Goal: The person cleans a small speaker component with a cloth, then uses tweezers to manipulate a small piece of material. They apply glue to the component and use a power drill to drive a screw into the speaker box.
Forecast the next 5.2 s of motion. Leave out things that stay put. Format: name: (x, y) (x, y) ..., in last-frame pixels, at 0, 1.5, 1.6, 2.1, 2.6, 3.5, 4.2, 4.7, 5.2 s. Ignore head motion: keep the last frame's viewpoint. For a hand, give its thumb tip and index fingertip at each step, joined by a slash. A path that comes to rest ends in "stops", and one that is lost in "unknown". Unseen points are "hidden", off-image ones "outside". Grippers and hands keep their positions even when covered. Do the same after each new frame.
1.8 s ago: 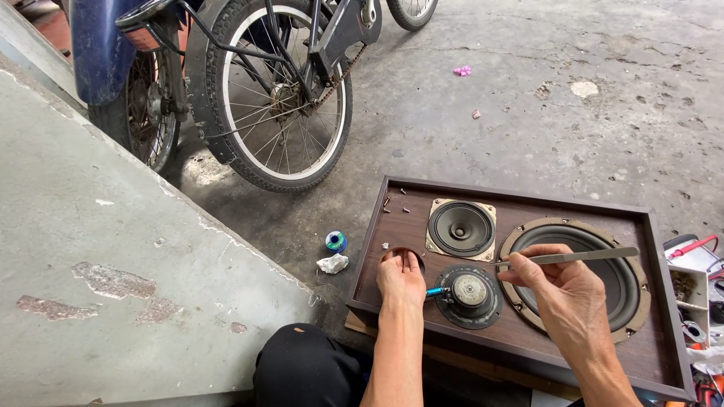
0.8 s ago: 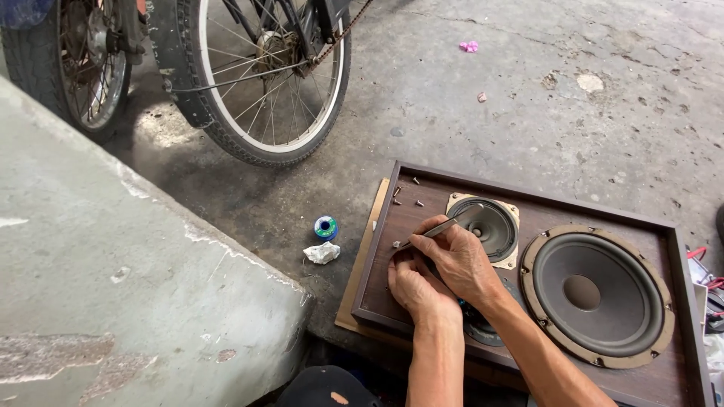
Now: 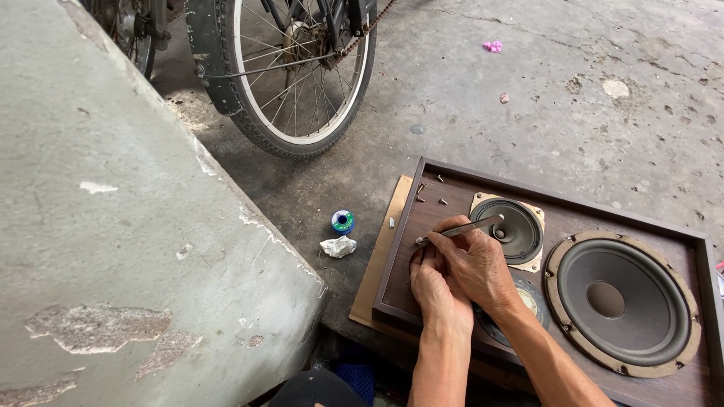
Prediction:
metal tweezers: (462, 230) (445, 232) (444, 233) (437, 236) (444, 226) (461, 226) (460, 229) (463, 230) (456, 234)
right hand: (431, 239)/(432, 232) (424, 241)/(422, 239) (424, 242)/(420, 239) (421, 243)/(417, 240) (421, 240)/(418, 233) (436, 239)/(436, 236) stops

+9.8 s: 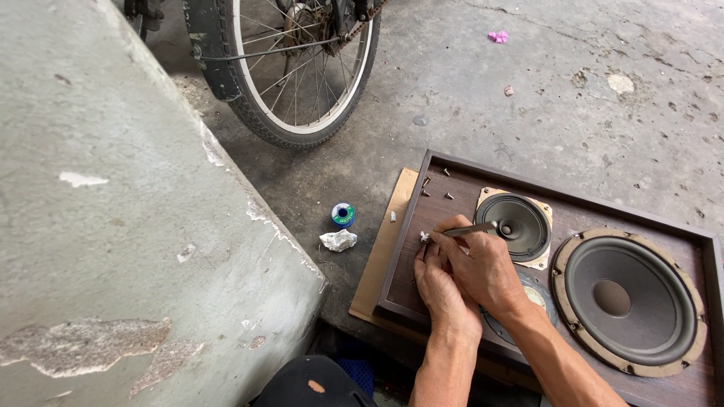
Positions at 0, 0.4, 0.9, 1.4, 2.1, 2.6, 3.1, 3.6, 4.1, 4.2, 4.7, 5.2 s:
metal tweezers: (462, 231) (458, 220) (507, 225) (489, 228) (471, 229) (466, 228) (460, 226) (443, 215) (431, 210) stops
left hand: (444, 249)/(433, 229) (448, 248)/(438, 230) (421, 247)/(417, 218) (420, 237)/(418, 235) (415, 235)/(412, 234) (416, 235)/(413, 234) (417, 237)/(412, 234) (415, 238)/(409, 237) (410, 234)/(420, 199) (414, 236)/(421, 186) (415, 235)/(400, 201) (415, 236)/(400, 202)
right hand: (442, 233)/(441, 227) (441, 229)/(441, 227) (475, 229)/(477, 219) (459, 230)/(459, 228) (444, 233)/(444, 232) (441, 232)/(441, 232) (437, 233)/(437, 233) (428, 231)/(432, 230) (424, 230)/(428, 228) (422, 229)/(428, 228) (422, 231)/(428, 233) (416, 229)/(421, 236)

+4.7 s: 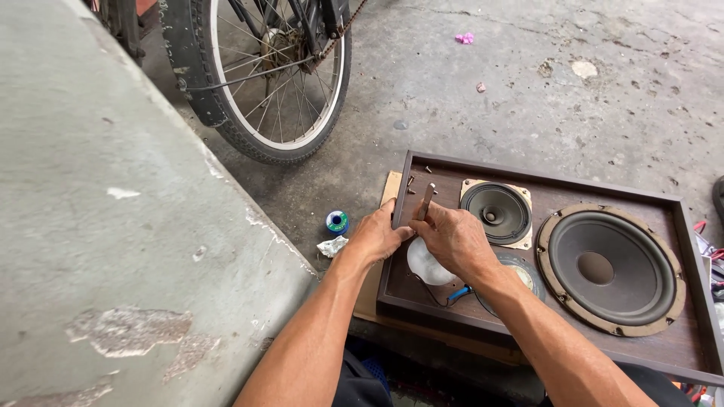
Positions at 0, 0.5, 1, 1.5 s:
metal tweezers: (424, 206) (424, 205) (494, 146) (645, 188)
left hand: (409, 231)/(392, 200) (409, 231)/(392, 202) (412, 229)/(395, 200) (406, 185)/(407, 175)
right hand: (415, 226)/(421, 227) (409, 223)/(415, 230) (451, 168)/(445, 176) (621, 174)/(597, 204)

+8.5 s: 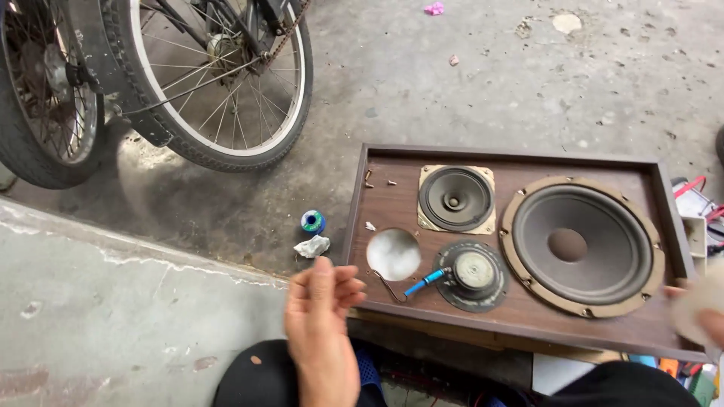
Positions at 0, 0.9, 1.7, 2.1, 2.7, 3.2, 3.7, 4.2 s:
translucent glue bottle: (701, 308) (437, 222) (427, 220) (430, 218) (429, 218) (424, 222) stops
left hand: (321, 269)/(331, 274) (358, 281)/(366, 290) (359, 280)/(368, 290) (358, 278)/(368, 287) (395, 249)/(405, 258) stops
right hand: (669, 305)/(636, 285) (433, 230)/(432, 219) (421, 229)/(422, 221) (424, 224)/(441, 205) (422, 212)/(442, 209) (416, 218)/(435, 217) stops

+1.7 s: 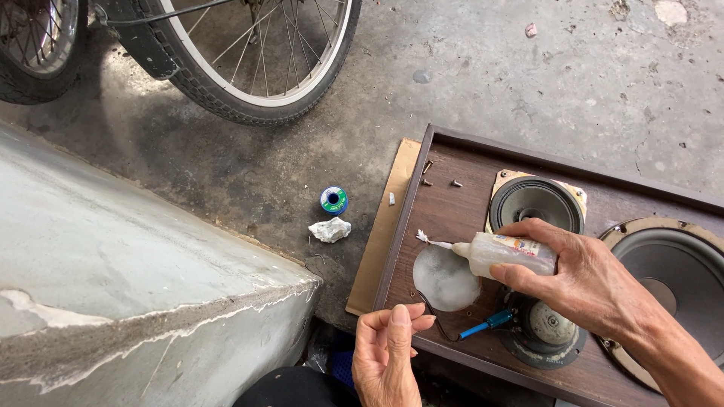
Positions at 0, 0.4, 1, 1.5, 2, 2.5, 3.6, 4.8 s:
left hand: (400, 312)/(406, 321) (401, 311)/(407, 320) (474, 303)/(476, 308) (479, 301)/(479, 310) (480, 304)/(478, 311) (480, 307)/(478, 313) (484, 315)/(483, 319) (485, 316)/(483, 318)
right hand: (499, 269)/(493, 251) (504, 263)/(521, 235) (508, 249)/(525, 242) (497, 255)/(515, 253) (493, 258)/(512, 254) (494, 253)/(512, 257) (489, 255)/(506, 260) (488, 258)/(506, 263)

